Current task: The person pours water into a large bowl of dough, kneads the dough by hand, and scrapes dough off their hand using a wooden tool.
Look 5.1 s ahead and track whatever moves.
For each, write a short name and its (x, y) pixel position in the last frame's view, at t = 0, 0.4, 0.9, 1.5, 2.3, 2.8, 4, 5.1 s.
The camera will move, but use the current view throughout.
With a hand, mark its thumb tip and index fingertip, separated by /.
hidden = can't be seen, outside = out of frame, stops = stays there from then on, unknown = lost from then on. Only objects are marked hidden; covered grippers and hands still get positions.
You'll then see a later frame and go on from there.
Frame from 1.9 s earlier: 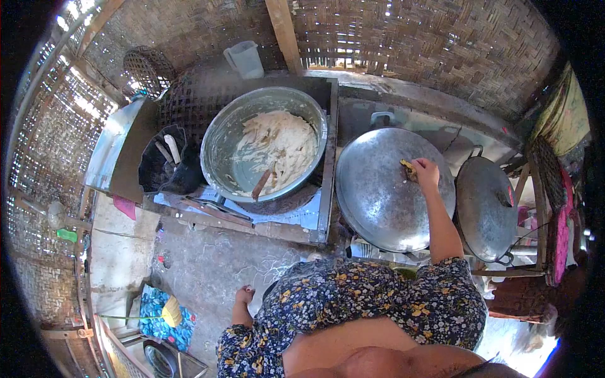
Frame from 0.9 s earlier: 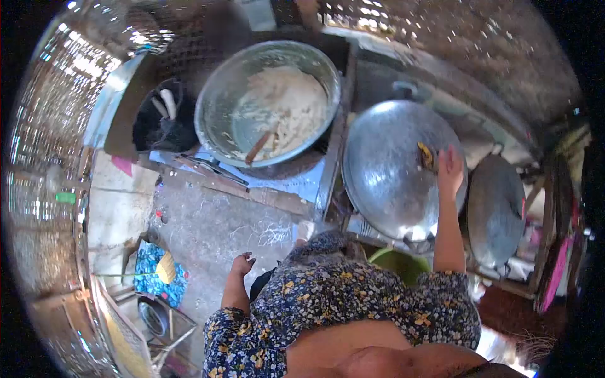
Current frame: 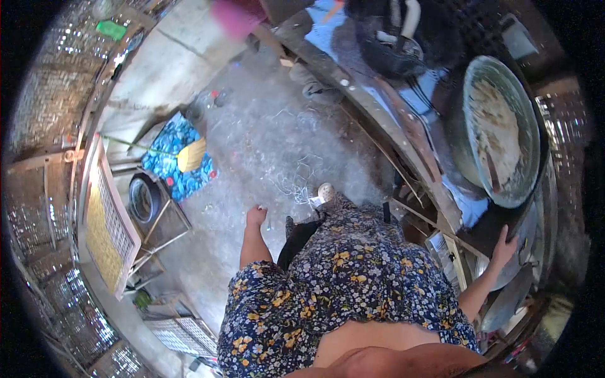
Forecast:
dark round woven bamboo tray: (469, 16) (469, 16) (469, 16) (469, 16) outside (462, 10) (402, 23) (406, 37)
left hand: (267, 209)/(261, 204) (286, 214)/(282, 211) (285, 54)/(280, 52) (322, 24)/(318, 11) (321, 20)/(318, 8) (322, 23)/(319, 10) outside outside
right hand: (506, 227)/(517, 235) (507, 227)/(518, 234) (512, 232)/(518, 236) (521, 75)/(533, 76) outside outside (370, 43)/(394, 23) (412, 59)/(414, 63)

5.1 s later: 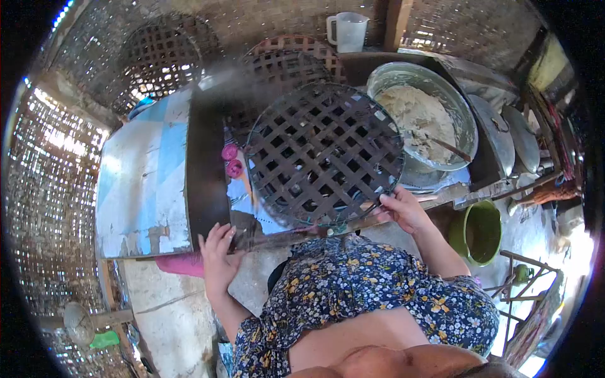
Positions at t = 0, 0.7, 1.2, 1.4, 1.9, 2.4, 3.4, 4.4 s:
flat wooden spatula stick: (444, 146) (456, 131) (475, 107) (474, 105) (455, 154) (455, 154) (455, 154) (439, 116)
left hand: (239, 251)/(234, 232) (273, 197)/(261, 184) (258, 211)/(235, 202) (260, 225)/(237, 219) (250, 221)/(230, 223) (242, 243)/(225, 245) (246, 236)/(228, 234) (414, 183)/(408, 173)
right hand: (383, 198)/(378, 191) (469, 138)/(466, 135) (484, 116)/(470, 110) (487, 114)/(477, 113) (427, 119)/(428, 91) (435, 114)/(434, 94) (434, 119)/(428, 105) (444, 123)/(441, 116)

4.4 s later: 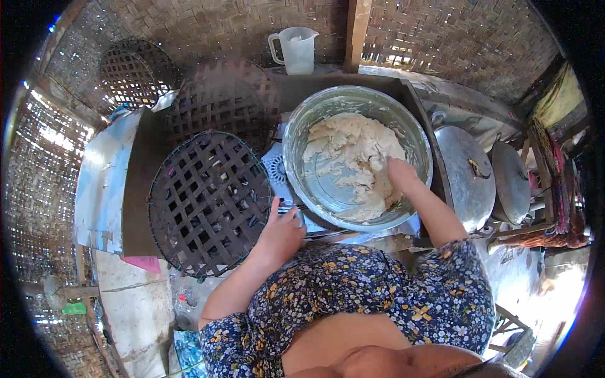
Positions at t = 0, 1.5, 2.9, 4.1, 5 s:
flat wooden spatula stick: (383, 156) (208, 183) (214, 192) stops
large gray-green mixing bowl: (357, 158) (357, 158) (356, 160) (356, 160) (367, 135)
lump of white dough: (357, 155) (357, 154) (364, 156) (354, 163) (408, 169)
left hand: (302, 243)/(299, 230) (210, 221)/(204, 218) (299, 176)/(281, 164) (300, 176)/(280, 164) (313, 153)/(298, 150)
right hand: (389, 166)/(387, 155) (379, 166)/(388, 157) (350, 185)/(347, 169) (337, 191)/(347, 162) (495, 255)/(494, 247)

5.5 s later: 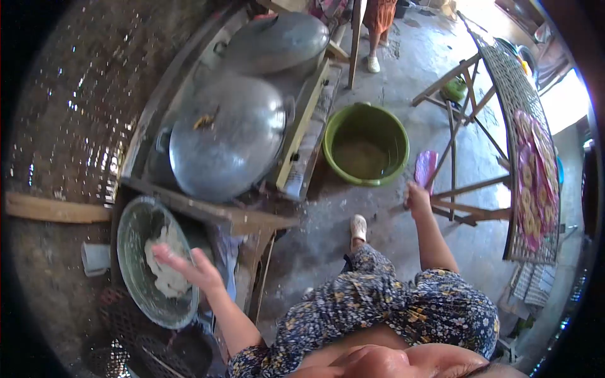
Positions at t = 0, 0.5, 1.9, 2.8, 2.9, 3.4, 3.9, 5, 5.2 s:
large gray-green mixing bowl: (159, 262) (159, 262) (159, 262) (159, 262) (159, 262) (168, 274) (167, 278) (181, 267) (183, 265)
lump of white dough: (168, 265) (168, 265) (168, 265) (168, 265) (168, 265) (190, 269) (194, 266) (197, 260) (197, 260)
left hand: (194, 248)/(160, 245) (193, 233)/(165, 226) (225, 310)/(190, 327) (220, 345)/(213, 341) (210, 336)/(204, 333) (184, 317)/(185, 317) stops
right hand: (409, 181)/(410, 187) (403, 189)/(403, 194) (449, 195)/(448, 195) (277, 279)/(272, 263) (242, 284)/(232, 270) (219, 232)/(210, 226) (217, 241)/(206, 232) (383, 153)/(379, 159) (402, 153)/(397, 160)

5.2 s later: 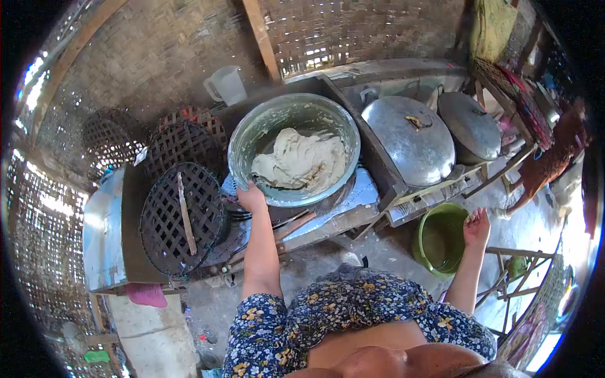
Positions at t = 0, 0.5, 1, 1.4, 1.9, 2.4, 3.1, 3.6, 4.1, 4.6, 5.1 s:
blue plastic water dipper: hidden (568, 114) (567, 143) (553, 175) (462, 241) (448, 236) (471, 225) (507, 164) (351, 123) (322, 118) (349, 110)
left hand: (250, 181)/(240, 187) (246, 181)/(237, 187) (304, 190)/(282, 188) (408, 183)/(387, 173) (442, 192)/(432, 172) (440, 180)/(427, 174) (411, 184)/(398, 173) (412, 187)/(398, 173) (337, 245)/(332, 237) (291, 228)/(291, 225) (270, 214)/(268, 214)
right hand: (484, 208)/(479, 210) (524, 213)/(520, 213) (563, 164)/(571, 173) (537, 200)/(535, 200) (447, 254)/(446, 255) (436, 250)/(435, 251) (465, 248)/(462, 247) (518, 194)/(510, 191) (399, 141)/(391, 142) (353, 132)/(351, 126) (395, 120)/(388, 122)

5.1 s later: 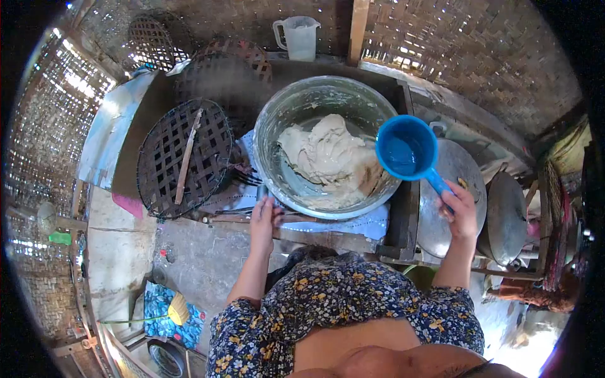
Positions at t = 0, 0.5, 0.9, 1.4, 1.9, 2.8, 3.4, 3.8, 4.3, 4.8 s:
blue plastic water dipper: (407, 148) (380, 249) (377, 230) (360, 229) stops
lump of white dough: (329, 158) (329, 158) (329, 158) (329, 158) (328, 157) (323, 160) (323, 165) (326, 170) (308, 172) (322, 162)
left hand: (269, 201)/(269, 196) (270, 159)/(269, 156) (273, 155)/(266, 148) (270, 141)/(269, 137) (267, 140)/(262, 137) stops
right hand: (445, 193)/(437, 187) (412, 287)/(401, 284) (375, 268)/(368, 265) (357, 221)/(368, 208) (318, 201)/(323, 191) (323, 115)/(318, 127) (312, 187)/(316, 185) (343, 119)/(342, 121) (276, 148)/(281, 157) (335, 190)/(318, 185)

